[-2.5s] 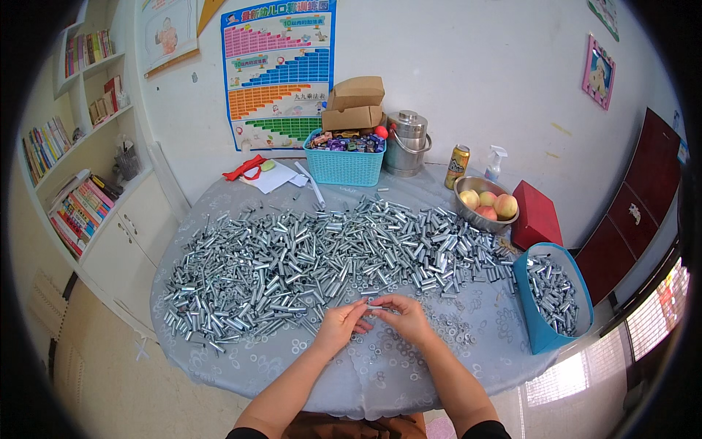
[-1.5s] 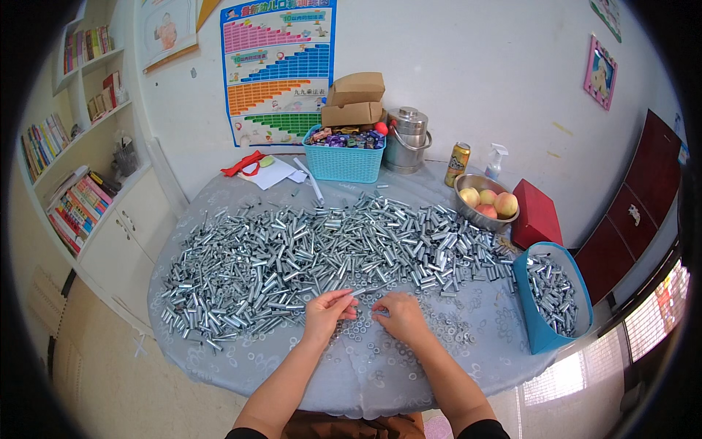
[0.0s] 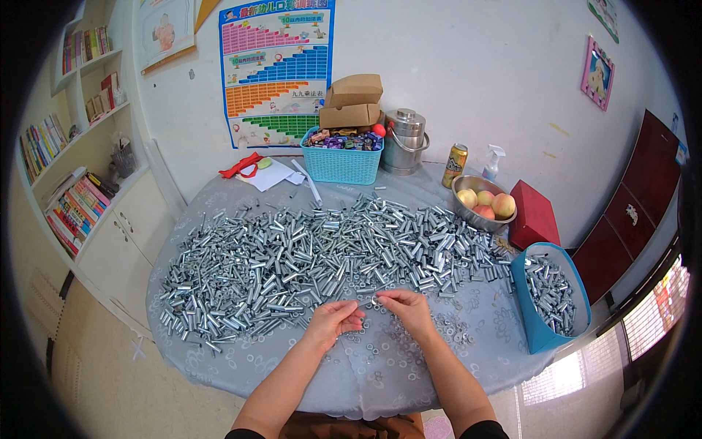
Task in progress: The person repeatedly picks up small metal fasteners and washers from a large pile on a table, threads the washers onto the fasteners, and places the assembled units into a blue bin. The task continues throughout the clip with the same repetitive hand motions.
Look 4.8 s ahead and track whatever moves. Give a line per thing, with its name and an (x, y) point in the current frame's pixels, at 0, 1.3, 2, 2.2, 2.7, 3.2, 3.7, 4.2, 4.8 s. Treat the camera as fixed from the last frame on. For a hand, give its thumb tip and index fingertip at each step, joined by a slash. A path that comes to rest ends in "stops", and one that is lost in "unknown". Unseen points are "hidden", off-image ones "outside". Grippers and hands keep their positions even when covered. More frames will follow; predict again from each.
silver expansion bolt with sleeve: (363, 305) (367, 300) (361, 298) (361, 297) (362, 299) (366, 300) (542, 264) hidden hidden
left hand: (352, 304)/(358, 306) (351, 303)/(356, 304) (348, 300)/(355, 299) (349, 299)/(355, 299) (350, 300)/(355, 299) (354, 303)/(358, 295) (340, 294)/(344, 287) (321, 285)/(324, 279) (336, 308)/(329, 308)
right hand: (381, 299)/(378, 294) (384, 302)/(385, 292) (387, 297)/(380, 296) (388, 297)/(380, 291) (389, 296)/(380, 297) (379, 300)/(377, 292) (539, 264)/(543, 262) (460, 283)/(457, 278) (426, 291)/(426, 285)

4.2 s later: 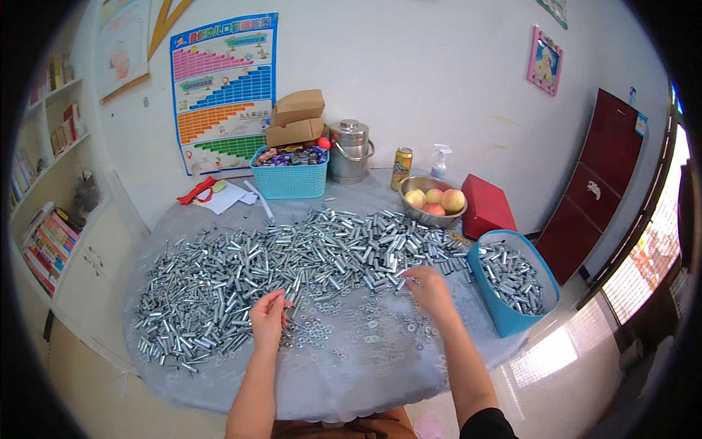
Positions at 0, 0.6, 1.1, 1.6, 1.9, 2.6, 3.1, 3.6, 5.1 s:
silver metal sleeve: hidden (382, 282) (351, 302) (341, 312) (341, 310) (310, 303) (316, 307) (317, 309) (322, 312)
left hand: (280, 298)/(283, 292) (298, 319)/(292, 319) (309, 313)/(307, 309) (317, 316)/(317, 309) (315, 313)/(318, 308) (305, 309)/(306, 302) (310, 311)/(311, 304) (310, 311)/(312, 305) (313, 314)/(316, 313)
right hand: (415, 280)/(412, 275) (384, 293)/(384, 287) (355, 306)/(354, 298) (346, 314)/(343, 306) (345, 317)/(342, 307) (337, 331)/(334, 324) (336, 332)/(331, 321) (337, 326)/(335, 314) (361, 332)/(362, 325)

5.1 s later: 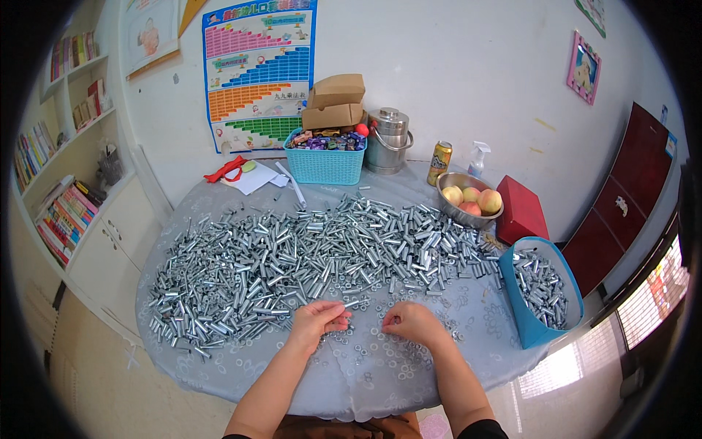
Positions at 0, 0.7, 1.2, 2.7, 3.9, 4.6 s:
right hand: (386, 330)/(387, 323) (377, 308)/(375, 306) (383, 306)/(384, 298) (374, 315)/(373, 305) (380, 304)/(369, 305) (372, 310)/(366, 302)

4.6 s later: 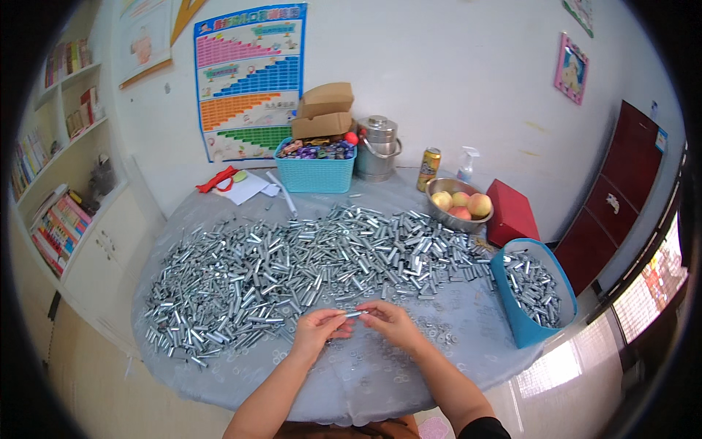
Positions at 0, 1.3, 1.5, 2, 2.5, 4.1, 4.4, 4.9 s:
silver threaded bolt: hidden hidden hidden hidden (332, 312) (345, 310) (346, 312) (355, 319)
silver metal sleeve: hidden hidden (402, 292) (387, 288) (380, 296) (342, 311) (343, 313) (352, 320)
left hand: (340, 317)/(343, 313) (292, 295)/(293, 290) (291, 304)/(290, 299) (300, 321)/(304, 316) (327, 317)/(324, 312) (337, 316)/(339, 309) (338, 318)/(340, 311) (344, 325)/(347, 320)
right hand: (363, 316)/(357, 308) (410, 290)/(408, 285) (401, 295)/(400, 288) (389, 298)/(389, 284) (385, 297)/(384, 288) (373, 322)/(377, 316) (370, 321)/(375, 315) (368, 312)/(367, 308)

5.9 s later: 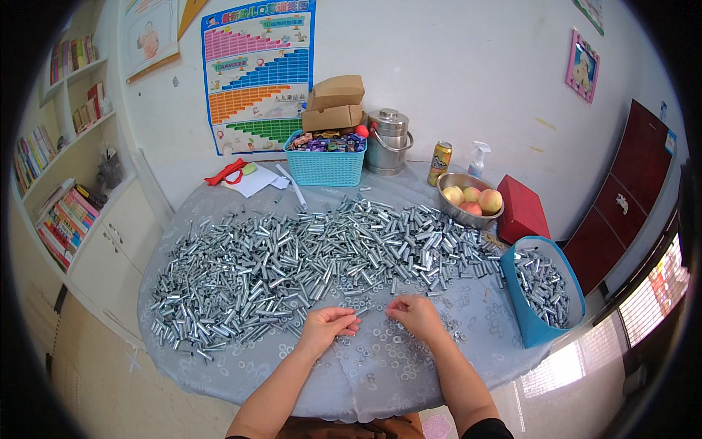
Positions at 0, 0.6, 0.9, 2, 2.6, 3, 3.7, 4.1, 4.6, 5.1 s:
silver threaded bolt: (362, 312) (369, 316) (367, 315) (361, 307) (362, 308) (358, 304) (364, 310) (368, 298) (544, 265) hidden
silver metal sleeve: (359, 313) (365, 317) (364, 317) (358, 308) (358, 309) (354, 305) (361, 311) (367, 298) (544, 265) hidden
left hand: (352, 317)/(354, 312) (356, 321)/(360, 318) (355, 321)/(360, 317) (349, 312)/(353, 309) (349, 313)/(354, 309) (346, 310)/(349, 305) (351, 314)/(356, 308) (349, 313)/(348, 298) (340, 306)/(340, 295) (318, 295)/(322, 288)
right hand: (389, 315)/(393, 310) (382, 310)/(380, 308) (377, 312)/(376, 308) (381, 306)/(380, 298) (383, 302)/(377, 306) (383, 301)/(374, 299) (384, 303)/(377, 302) (383, 300)/(383, 291) (540, 268)/(543, 267) (455, 286)/(451, 278)

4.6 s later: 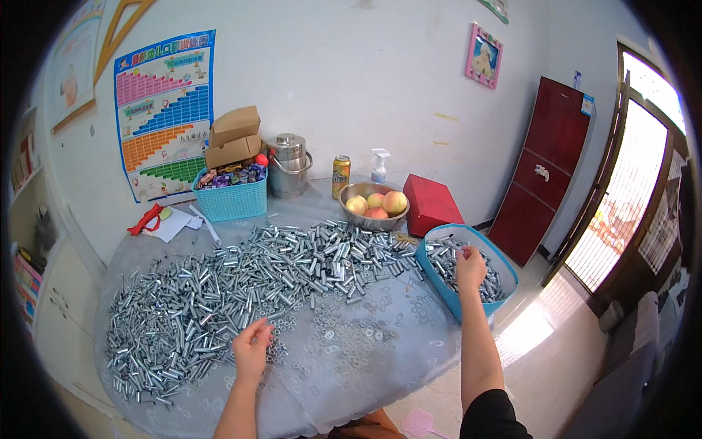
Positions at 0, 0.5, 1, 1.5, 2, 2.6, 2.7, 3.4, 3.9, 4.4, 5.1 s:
silver metal sleeve: hidden hidden hidden (318, 308) (313, 314) (301, 319) (301, 320) (286, 333) (277, 326) (281, 330) (288, 333)
left hand: (267, 330)/(266, 320) (245, 324)/(247, 317) (232, 327)/(229, 324) (237, 348)/(241, 344) (242, 350)/(239, 346) (275, 335)/(275, 333) (279, 335)/(280, 333) (276, 330)/(283, 329) (273, 331)/(277, 327) (276, 333)/(280, 329) (280, 336)/(288, 341)
right hand: (457, 253)/(461, 251) (373, 289)/(367, 282) (328, 307)/(330, 299) (321, 314)/(322, 306) (316, 313)/(311, 304) (307, 321)/(308, 310) (306, 322)/(307, 310) (291, 340)/(285, 333) (312, 342)/(311, 334) (309, 343)/(310, 336) (301, 328)/(299, 322)

